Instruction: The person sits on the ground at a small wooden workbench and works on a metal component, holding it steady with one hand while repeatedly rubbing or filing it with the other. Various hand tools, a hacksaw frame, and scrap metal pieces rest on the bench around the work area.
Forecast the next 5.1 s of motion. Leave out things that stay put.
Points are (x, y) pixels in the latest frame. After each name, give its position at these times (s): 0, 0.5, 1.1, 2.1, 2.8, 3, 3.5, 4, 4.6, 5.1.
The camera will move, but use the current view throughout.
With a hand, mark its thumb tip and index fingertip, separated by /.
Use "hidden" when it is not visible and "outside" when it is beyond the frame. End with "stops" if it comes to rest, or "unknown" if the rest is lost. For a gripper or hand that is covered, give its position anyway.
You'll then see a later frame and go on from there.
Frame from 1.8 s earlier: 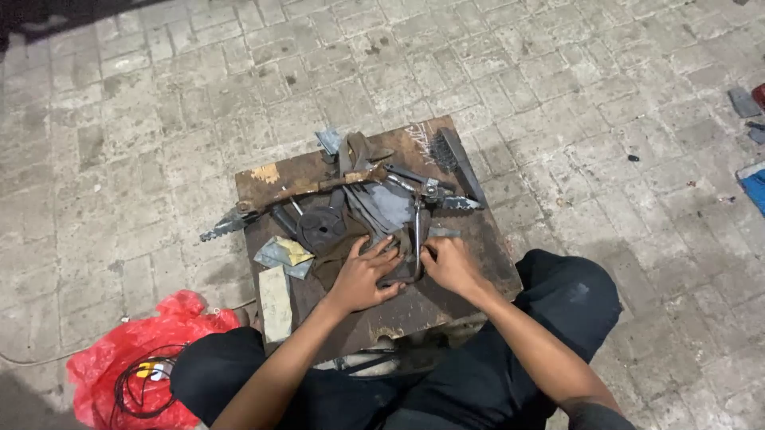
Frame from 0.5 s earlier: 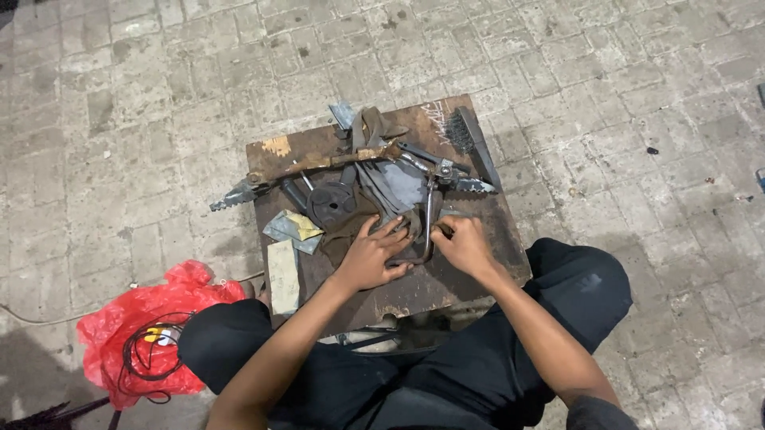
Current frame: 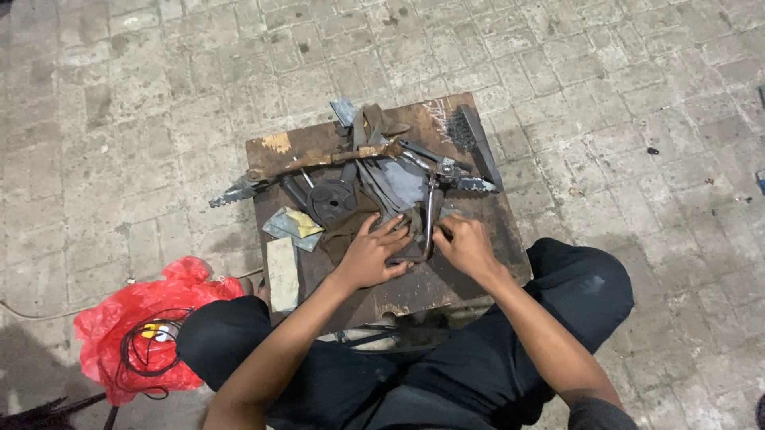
small piece of sandpaper: (435, 231) (432, 219) (428, 227) (425, 236) (426, 255) (428, 241) (424, 255) (424, 236) (424, 235) (417, 259)
right hand: (438, 228)/(440, 231) (437, 218)/(434, 217) (430, 233)/(431, 230) (432, 245)/(441, 244) (433, 256)/(434, 255) (436, 243)/(436, 241) (431, 255)/(435, 252) (430, 237)/(438, 237) (429, 237)/(436, 234) (423, 258)/(427, 255)

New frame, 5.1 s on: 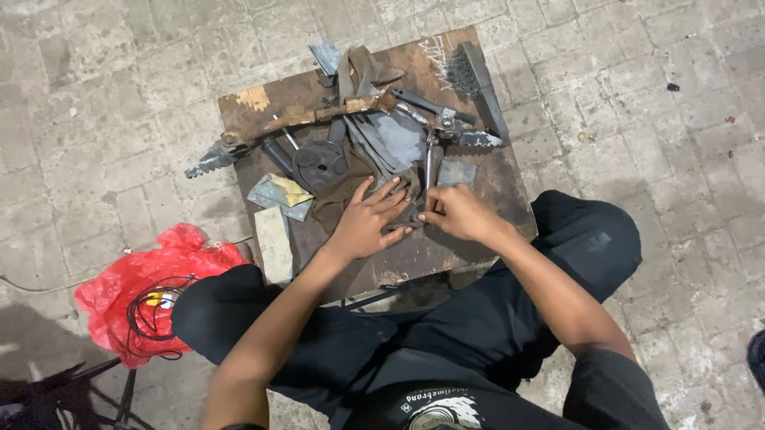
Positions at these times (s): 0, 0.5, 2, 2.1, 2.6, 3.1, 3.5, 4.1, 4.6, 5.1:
small piece of sandpaper: (420, 217) (426, 195) (421, 210) (423, 202) (420, 212) (423, 203) (419, 210) (419, 210) (421, 194) (421, 208)
right hand: (427, 217)/(431, 214) (435, 196)/(437, 194) (431, 212)/(434, 209) (432, 204)/(436, 202) (431, 212)/(436, 211) (430, 204)/(433, 203) (427, 210)/(433, 206) (427, 209)/(430, 209) (432, 199)/(436, 195) (431, 207)/(434, 205)

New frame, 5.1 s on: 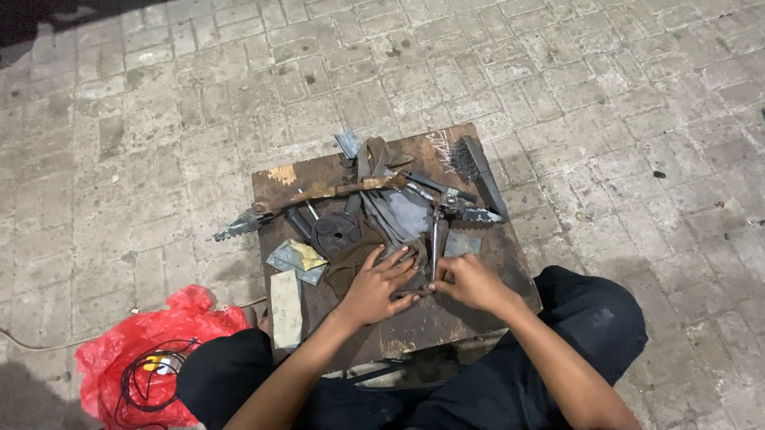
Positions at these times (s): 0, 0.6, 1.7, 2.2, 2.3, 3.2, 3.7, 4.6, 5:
small piece of sandpaper: (429, 287) (426, 283) (430, 264) (424, 280) (428, 274) (426, 278) stops
right hand: (439, 286)/(441, 284) (435, 284)/(440, 278) (437, 266)/(443, 265) (431, 280)/(436, 275) (436, 272)/(439, 270) (431, 280)/(437, 276) (430, 277)/(439, 274) (428, 283)/(438, 279) (431, 284)/(438, 280)

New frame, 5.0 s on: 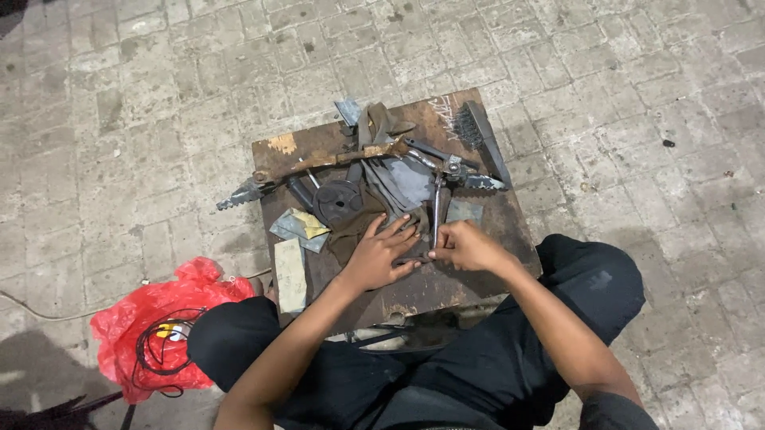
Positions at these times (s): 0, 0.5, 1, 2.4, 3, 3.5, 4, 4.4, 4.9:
small piece of sandpaper: (429, 254) (430, 237) (429, 256) (431, 256) (426, 264) (432, 254) (427, 262) (425, 265) (432, 253)
right hand: (435, 256)/(442, 252) (439, 240)/(447, 240) (436, 258)/(443, 254) (438, 256)/(443, 253) (432, 265)/(439, 261) (441, 255)/(446, 249) (431, 262)/(438, 258) (429, 265)/(436, 257) (435, 253)/(445, 246)

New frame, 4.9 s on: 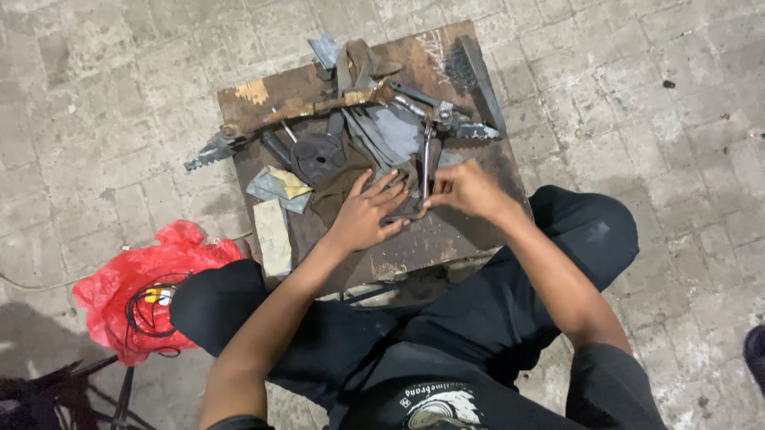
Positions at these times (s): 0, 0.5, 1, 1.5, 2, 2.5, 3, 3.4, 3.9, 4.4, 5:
small piece of sandpaper: (424, 205) (420, 216) (425, 195) (421, 215) (428, 189) (424, 205) (427, 186) (428, 186) (423, 212) (428, 179) (425, 203)
right hand: (428, 205)/(438, 198) (424, 215)/(433, 209) (432, 197)/(445, 192) (426, 216)/(437, 212) (433, 191)/(448, 187) (430, 208)/(442, 204) (435, 188)/(447, 186) (433, 189)/(447, 187) (429, 214)/(439, 208) (433, 183)/(448, 181) (428, 205)/(436, 198)

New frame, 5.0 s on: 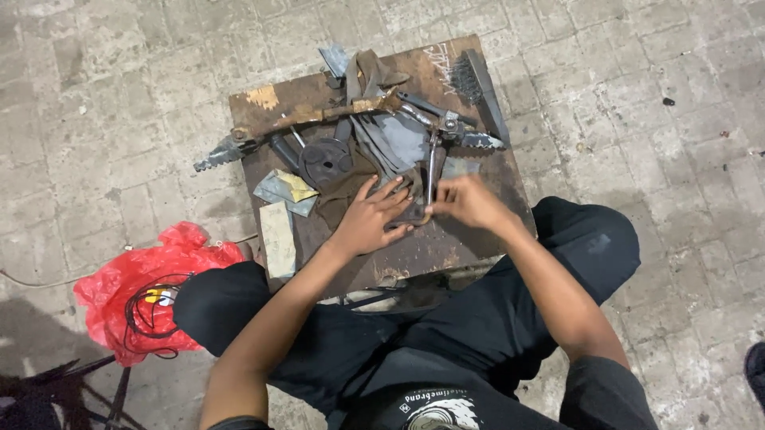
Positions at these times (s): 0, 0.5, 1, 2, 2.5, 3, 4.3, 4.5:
small piece of sandpaper: (427, 210) (427, 211) (421, 218) (419, 223) (428, 208) (419, 224) (420, 219) (428, 200)

